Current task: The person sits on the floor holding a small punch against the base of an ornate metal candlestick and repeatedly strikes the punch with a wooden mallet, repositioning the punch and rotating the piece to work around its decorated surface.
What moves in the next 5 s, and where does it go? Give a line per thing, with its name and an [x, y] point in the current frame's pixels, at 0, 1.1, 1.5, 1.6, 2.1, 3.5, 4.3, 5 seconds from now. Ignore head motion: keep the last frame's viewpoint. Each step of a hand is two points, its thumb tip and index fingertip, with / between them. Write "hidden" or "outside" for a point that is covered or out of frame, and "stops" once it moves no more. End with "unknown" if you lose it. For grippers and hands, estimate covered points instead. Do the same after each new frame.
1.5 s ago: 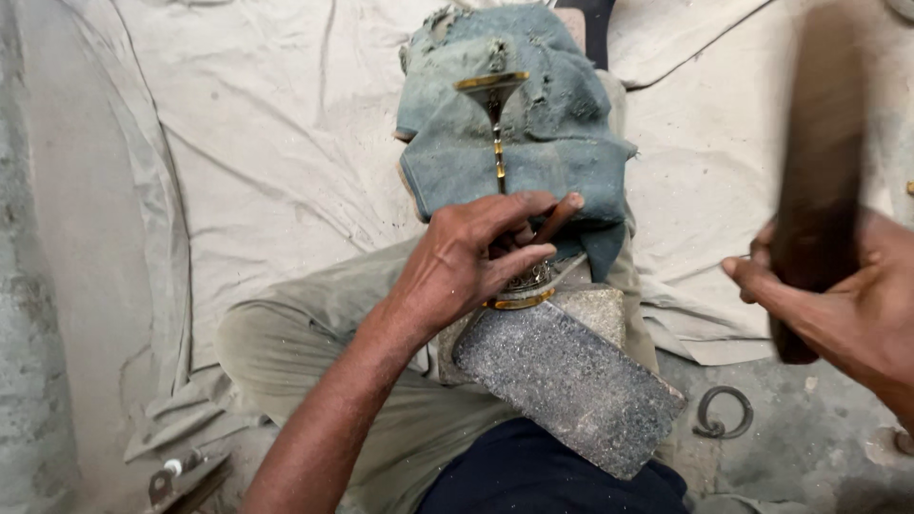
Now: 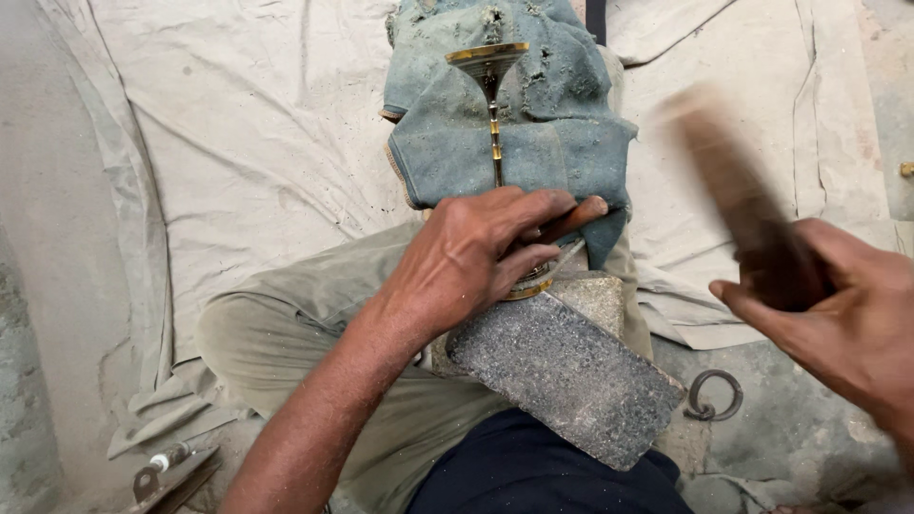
wooden mallet stick: [745, 207] [710, 305] [809, 250] [822, 213] [747, 251] [837, 155] [837, 46] [869, 76]
small brown punch: [574, 220] [444, 208] [525, 229] [522, 223] [518, 254] [455, 200] [500, 203] [453, 186]
left hand: [554, 256]/[562, 202] [467, 245]/[457, 190] [514, 271]/[526, 211] [511, 272]/[524, 207] [502, 280]/[517, 233] [481, 234]/[457, 189] [503, 242]/[493, 184] [477, 219]/[450, 170]
right hand: [741, 301]/[758, 282] [675, 313]/[683, 293] [710, 325]/[729, 287] [727, 316]/[741, 289] [761, 291]/[776, 271] [747, 219]/[764, 179] [762, 182]/[781, 144] [801, 148]/[823, 93]

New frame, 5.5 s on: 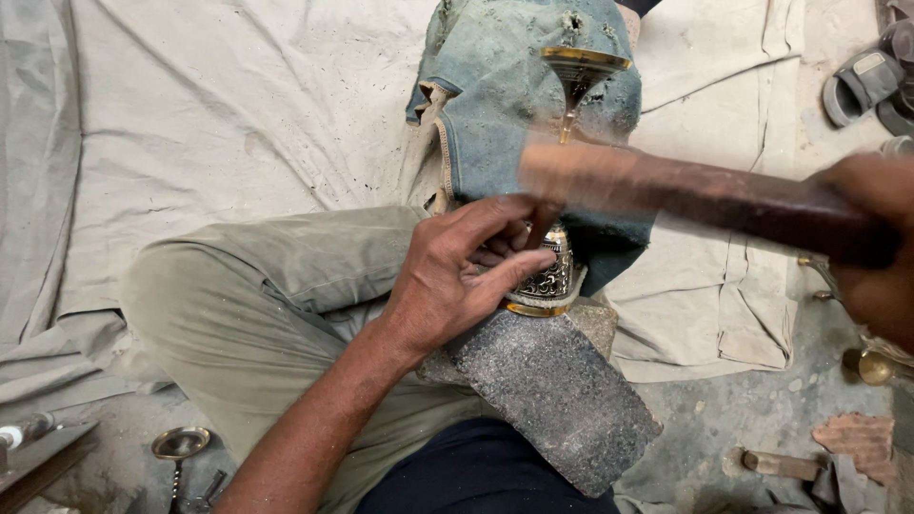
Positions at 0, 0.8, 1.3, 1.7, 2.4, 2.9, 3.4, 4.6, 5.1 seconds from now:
wooden mallet stick: [721, 200] [886, 235] [732, 265] [700, 261] [897, 176] [800, 188] [770, 212] [781, 264] [845, 224]
small brown punch: [541, 224] [616, 249] [623, 265] [619, 260] [617, 245] [616, 241] [610, 242] [598, 242] [615, 229]
left hand: [544, 263]/[545, 198] [594, 298]/[635, 238] [597, 300]/[633, 247] [599, 293]/[627, 234] [592, 285]/[622, 227] [594, 281]/[621, 224] [590, 282]/[616, 221] [583, 277]/[613, 221] [596, 276]/[631, 215]
right hand: [807, 235]/[804, 207] [771, 324]/[801, 302] [757, 315]/[772, 289] [751, 306]/[759, 287] [753, 278]/[775, 254] [750, 280]/[770, 252] [764, 294]/[784, 267] [770, 309]/[787, 295] [759, 308]/[784, 287]

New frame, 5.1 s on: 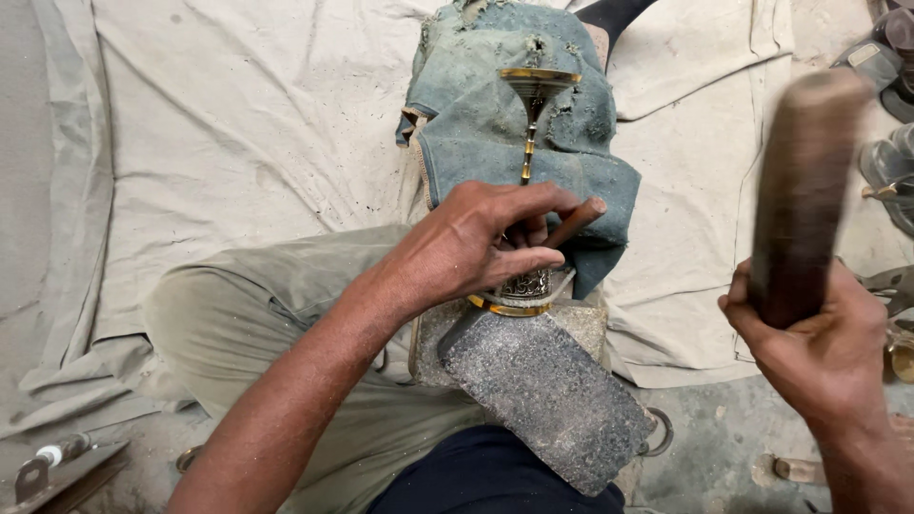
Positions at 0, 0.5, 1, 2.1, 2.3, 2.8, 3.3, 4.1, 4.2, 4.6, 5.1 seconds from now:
wooden mallet stick: [800, 207] [770, 187] [855, 161] [822, 127] [679, 157] [808, 130] [722, 199] [721, 226] [858, 182] [716, 235] [748, 224]
left hand: [560, 269]/[586, 210] [561, 271]/[586, 212] [561, 264]/[586, 208] [557, 258]/[578, 198] [556, 258]/[580, 197] [554, 256]/[575, 197] [551, 259]/[572, 200] [554, 268]/[570, 211] [555, 268]/[570, 212] [553, 263]/[570, 202] [551, 275]/[566, 218]
right hand: [730, 294]/[751, 272] [729, 281]/[737, 251] [728, 258]/[743, 235] [715, 233]/[731, 207] [705, 239]/[713, 212] [706, 241]/[722, 213] [738, 266]/[742, 230] [770, 275]/[788, 246] [763, 271]/[780, 240] [745, 302]/[757, 279] [760, 312]/[783, 276]

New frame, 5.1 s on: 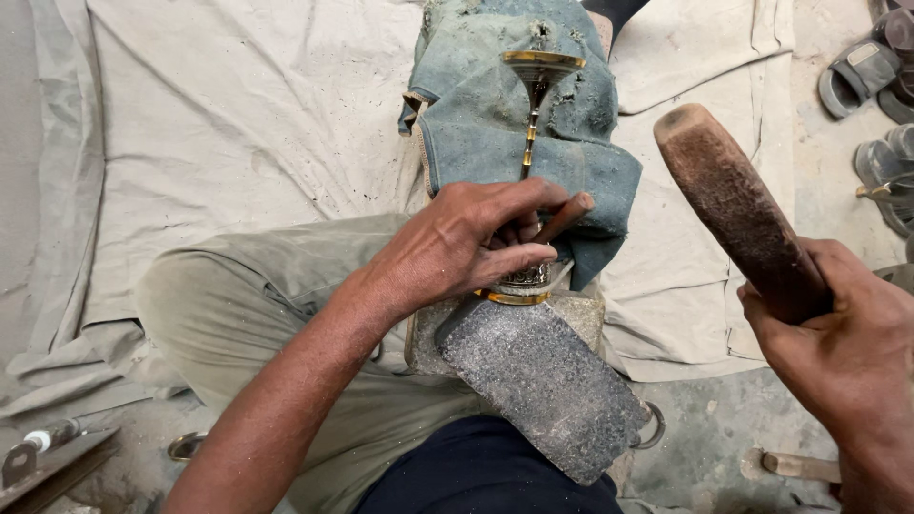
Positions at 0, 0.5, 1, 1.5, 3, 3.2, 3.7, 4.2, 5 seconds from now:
wooden mallet stick: [745, 214] [736, 242] [742, 279] [727, 353] [651, 323] [642, 326] [637, 337] [665, 328] [644, 304]
small brown punch: [563, 218] [574, 237] [582, 255] [313, 253] [606, 283] [613, 284] [611, 284] [617, 273] [612, 263]
left hand: [551, 260]/[567, 203] [556, 274]/[579, 224] [558, 282]/[590, 239] [317, 270]/[304, 242] [578, 289]/[599, 275] [584, 285]/[623, 269] [589, 285]/[607, 271] [587, 283]/[628, 260] [579, 281]/[619, 251]
right hand: [755, 301]/[779, 266] [754, 295]/[764, 281] [726, 305]/[745, 301] [650, 345]/[671, 340] [621, 358]/[639, 346] [621, 358]/[635, 344] [626, 354]/[640, 348] [638, 351]/[656, 341] [651, 336]/[663, 319]

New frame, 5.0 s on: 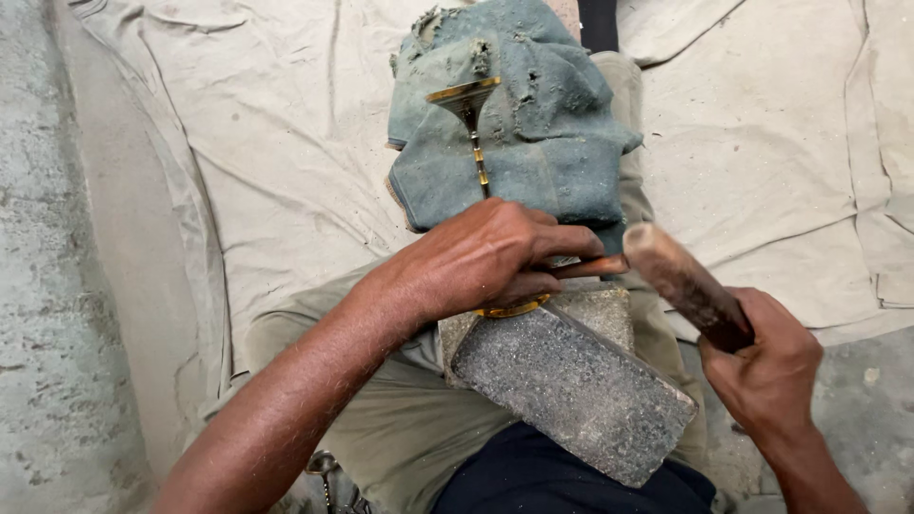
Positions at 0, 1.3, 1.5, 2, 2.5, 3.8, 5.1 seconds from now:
wooden mallet stick: [688, 288] [711, 290] [691, 291] [693, 276] [719, 310] [778, 404] [766, 311]
small brown punch: [588, 267] [576, 265] [575, 269] [572, 262] [579, 284] hidden [436, 205]
left hand: [557, 293]/[593, 252] [547, 285]/[586, 243] [548, 284]/[583, 250] [558, 288]/[564, 264] [548, 288]/[565, 277] [521, 294]/[471, 247] [448, 236]/[437, 188]
right hand: [703, 323]/[716, 302] [709, 308]/[730, 298] [700, 319]/[720, 309] [688, 319]/[704, 299] [705, 314]/[720, 303] [695, 368]/[722, 361] [672, 309]/[678, 309]

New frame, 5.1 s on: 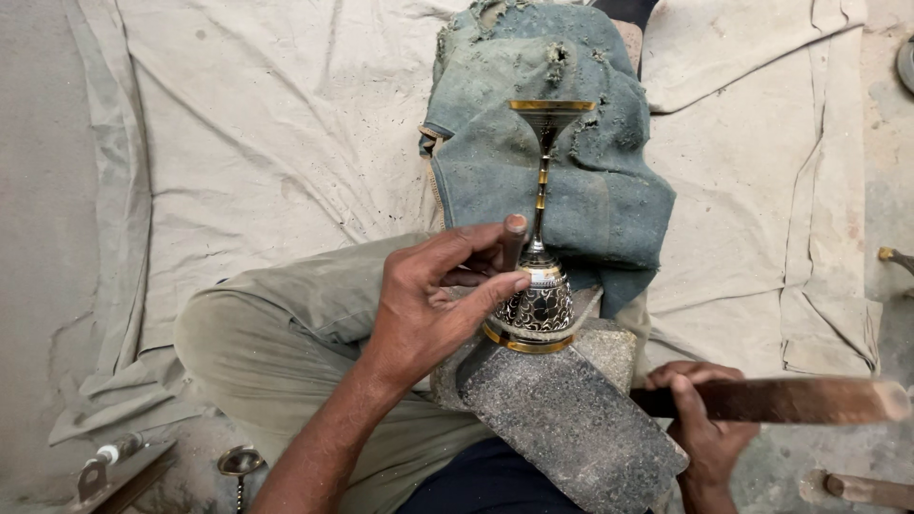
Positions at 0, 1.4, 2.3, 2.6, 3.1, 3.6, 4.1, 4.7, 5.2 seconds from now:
wooden mallet stick: [771, 400] [875, 192] [764, 270] [802, 241] [749, 284] [778, 298] [895, 309] [785, 340] [778, 347]
small brown punch: [511, 244] [575, 286] [599, 288] [600, 289] [606, 295] [608, 299] [608, 303] [608, 311] [608, 316]
left hand: [519, 283]/[515, 225] [576, 330]/[584, 267] [583, 335]/[606, 271] [583, 335]/[606, 272] [585, 334]/[609, 278] [585, 340]/[616, 278] [578, 351]/[618, 294] stops
right hand: [679, 377]/[684, 378] [796, 323]/[821, 301] [809, 352]/[829, 312] [794, 343]/[810, 305] [779, 349]/[800, 332] [776, 353]/[793, 338] [766, 366]/[784, 356] [769, 383]/[787, 375] [767, 387]/[790, 380]

